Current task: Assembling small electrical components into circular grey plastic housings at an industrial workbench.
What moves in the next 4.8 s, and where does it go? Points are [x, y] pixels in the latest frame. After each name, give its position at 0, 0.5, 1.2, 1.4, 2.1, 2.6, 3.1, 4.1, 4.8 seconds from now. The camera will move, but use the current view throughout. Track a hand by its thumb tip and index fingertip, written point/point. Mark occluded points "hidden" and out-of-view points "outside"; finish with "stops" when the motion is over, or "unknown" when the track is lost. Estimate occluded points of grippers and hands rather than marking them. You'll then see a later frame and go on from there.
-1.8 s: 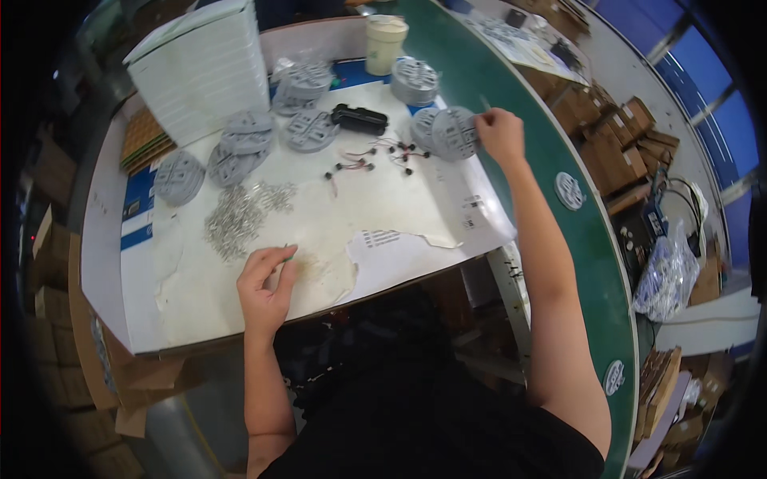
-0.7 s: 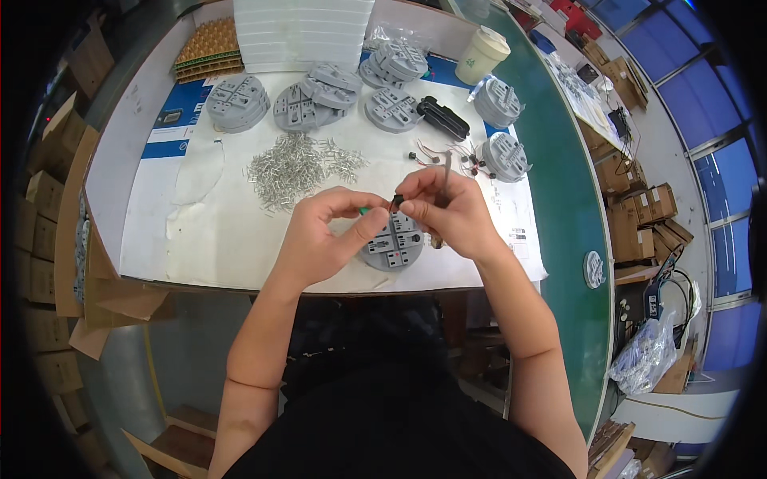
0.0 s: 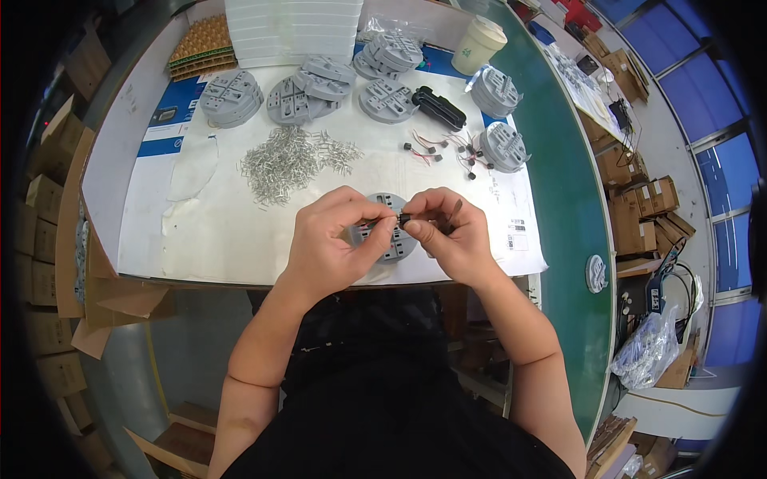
thin metal hand tool: [445, 223] [454, 214] [410, 225] [405, 226] [412, 222] [424, 241] [459, 205] [346, 134] [427, 184]
small green-tipped tool: [366, 222] [374, 222] [373, 235] [377, 229] hidden hidden hidden [348, 199] [368, 211]
small black component with red wires: [404, 219] [404, 220] [405, 232] [403, 231] [407, 235] stops
left hand: [387, 224]/[386, 215] [393, 226]/[393, 224] [384, 241]/[378, 235] [387, 246]/[378, 226] [395, 262]/[386, 198] unknown
right hand: [403, 229]/[404, 210] [405, 229]/[404, 211] [417, 234]/[414, 223] [418, 233]/[415, 225] [416, 237]/[418, 233] [423, 239]/[428, 236] [445, 185]/[423, 221] [353, 153]/[351, 148] [398, 187]/[404, 191]

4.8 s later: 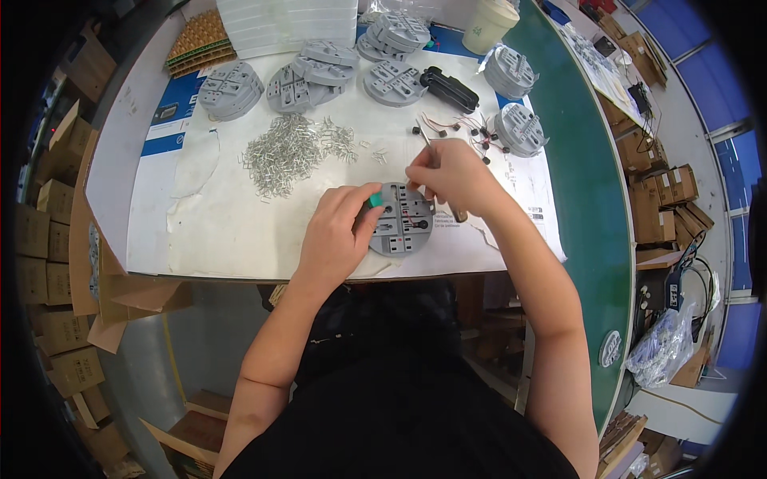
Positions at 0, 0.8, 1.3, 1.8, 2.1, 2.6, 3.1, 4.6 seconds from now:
round grey plastic housing: [400, 219] [399, 222] [400, 220] [406, 224] [409, 221] [415, 203] [413, 204] [410, 206]
thin metal hand tool: [439, 170] [416, 165] [427, 205] [423, 217] [451, 216] [414, 211] [401, 208] [396, 210]
small green-tipped tool: [375, 200] [377, 199] [376, 199] [400, 189] [395, 188] [423, 198] hidden hidden
left hand: [378, 213]/[376, 190] [380, 212]/[377, 191] [377, 209]/[378, 187] [400, 197]/[401, 184] [399, 217]/[409, 177] [408, 252]/[390, 182] [406, 249]/[381, 177] [405, 252]/[385, 176]
right hand: [407, 174]/[414, 178] [404, 186]/[418, 187] [427, 209]/[418, 193] [421, 215]/[420, 201] [447, 190]/[440, 189] [425, 210]/[433, 216] [412, 210]/[428, 215] [406, 215]/[418, 216]

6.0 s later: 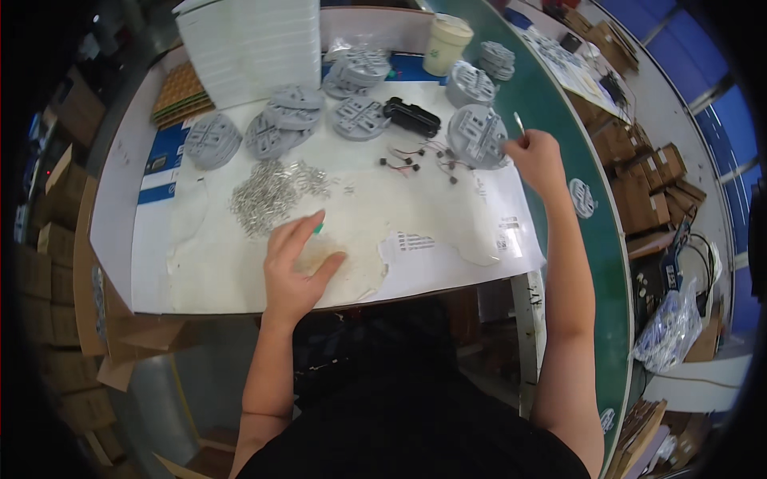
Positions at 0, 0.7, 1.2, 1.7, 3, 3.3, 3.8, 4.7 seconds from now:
round grey plastic housing: [478, 135] [361, 245] [362, 245] [363, 245] [360, 246] [364, 251] [359, 255] [362, 239]
thin metal hand tool: [520, 126] [326, 158] [375, 151] [383, 184] [393, 262] [393, 261] [383, 262] [369, 242]
small green-tipped tool: [319, 228] hidden hidden hidden [329, 228] [358, 218] [359, 217] hidden
left hand: [340, 256]/[322, 216] [368, 285]/[355, 224] unknown
right hand: [499, 151]/[509, 157] [338, 180]/[343, 173] [361, 175]/[368, 173] [374, 214]/[383, 213] [388, 248]/[377, 224] [380, 248]/[379, 226] [378, 249]/[379, 224] [376, 242]/[396, 248]

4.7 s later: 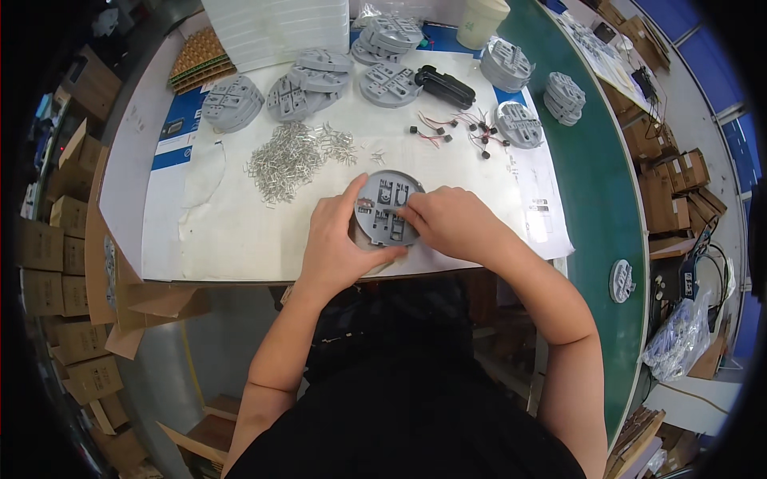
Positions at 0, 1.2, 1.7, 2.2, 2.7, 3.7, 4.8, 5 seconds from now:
round grey plastic housing: [388, 208] [383, 206] [383, 206] [381, 207] [376, 209] [431, 185] [639, 257] [639, 257]
stack of grey plastic housings: [563, 98] [563, 98] [563, 98] [563, 98] [563, 98] [563, 98] [596, 183] [574, 135]
thin metal hand tool: [394, 212] [381, 210] [380, 209] [382, 207] [372, 204] [437, 210] hidden hidden
left hand: [396, 253]/[362, 176] [403, 253]/[365, 177] [403, 252]/[366, 176] [402, 253]/[366, 178] [401, 245]/[366, 176] [360, 205]/[360, 180] [356, 219]/[354, 213] [358, 220]/[356, 214]
right hand: [402, 212]/[422, 220] [390, 211]/[411, 221] [389, 211]/[408, 220] [389, 208]/[409, 220] [386, 209]/[402, 219] [431, 206]/[445, 176] [572, 199]/[607, 183] [556, 160]/[591, 134]

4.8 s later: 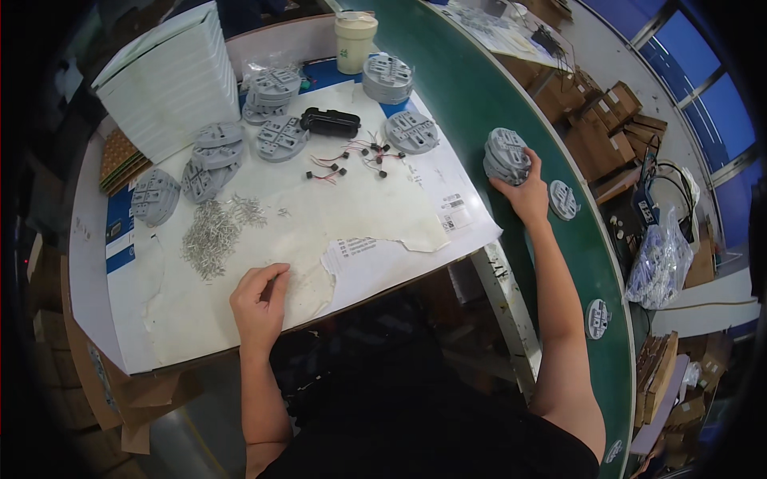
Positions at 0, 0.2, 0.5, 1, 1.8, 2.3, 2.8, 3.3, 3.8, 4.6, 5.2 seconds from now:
stack of grey plastic housings: [506, 158] [466, 122] [415, 111] [408, 121] stops
round grey plastic housing: hidden hidden [415, 97] [396, 91] [302, 263] stops
thin metal hand tool: hidden hidden hidden hidden [272, 197] [316, 186] [310, 193] [326, 242] [326, 257] [317, 194] [338, 238]
small green-tipped tool: hidden hidden hidden hidden hidden [280, 258] [281, 256] [283, 253] [280, 254] [281, 253] [286, 242]
left hand: [282, 274]/[280, 269] [284, 274]/[281, 269] [287, 275]/[285, 269] [285, 279]/[268, 260] [322, 290]/[293, 248] [317, 288]/[282, 245] [318, 288]/[283, 244] [317, 289]/[283, 242] [312, 291]/[281, 243] [312, 293]/[282, 244] [281, 258]/[264, 234]
right hand: [490, 181]/[522, 152] [459, 151]/[488, 113] [426, 130]/[439, 90] [405, 108]/[424, 98] [286, 204]/[290, 196] [302, 222]/[313, 221] [307, 226]/[321, 227] [315, 248]/[308, 234] [323, 259]/[299, 238] [303, 235]/[310, 231] [317, 237]/[323, 219]

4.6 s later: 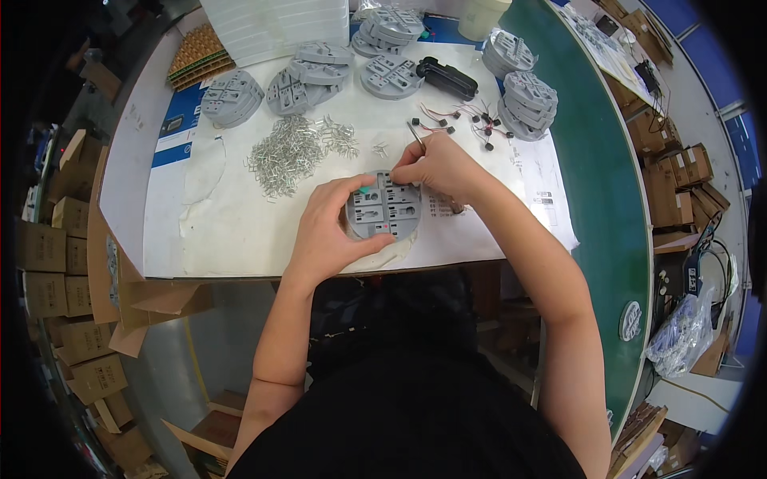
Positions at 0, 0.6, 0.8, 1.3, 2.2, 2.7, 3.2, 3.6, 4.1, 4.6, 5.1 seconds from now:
round grey plastic housing: [383, 207] [386, 207] [387, 209] [390, 211] [388, 210] [388, 210] [390, 205] [390, 217] [403, 198] stops
thin metal hand tool: [421, 144] [428, 195] [410, 197] [443, 168] [467, 169] [421, 217] [408, 260] [441, 206] [439, 189] [406, 195] [400, 197]
small green-tipped tool: [366, 190] [376, 181] [380, 178] [392, 177] [396, 178] [399, 179] [399, 179] [399, 179] [426, 204] hidden hidden
small black component with red wires: [416, 122] [416, 122] [416, 122] [416, 122] [414, 163] [408, 210] [408, 213] [412, 220] hidden hidden hidden
left hand: [385, 242]/[370, 182] [367, 196]/[357, 165] [379, 186]/[378, 172] [395, 187]/[391, 175] [401, 172]/[400, 163] [394, 213]/[387, 209] [396, 211]/[388, 206] [402, 224]/[397, 158] [400, 243]/[383, 172] [409, 244]/[385, 165] [409, 244]/[385, 166]
right hand: [393, 180]/[400, 178] [406, 187]/[418, 170] [406, 200]/[417, 184] [421, 165]/[431, 156] [412, 173]/[412, 154] [423, 215]/[418, 206] [419, 234]/[425, 225] [439, 220]/[436, 192] [448, 190]/[447, 194] [418, 201]/[437, 207] [411, 202]/[432, 208]

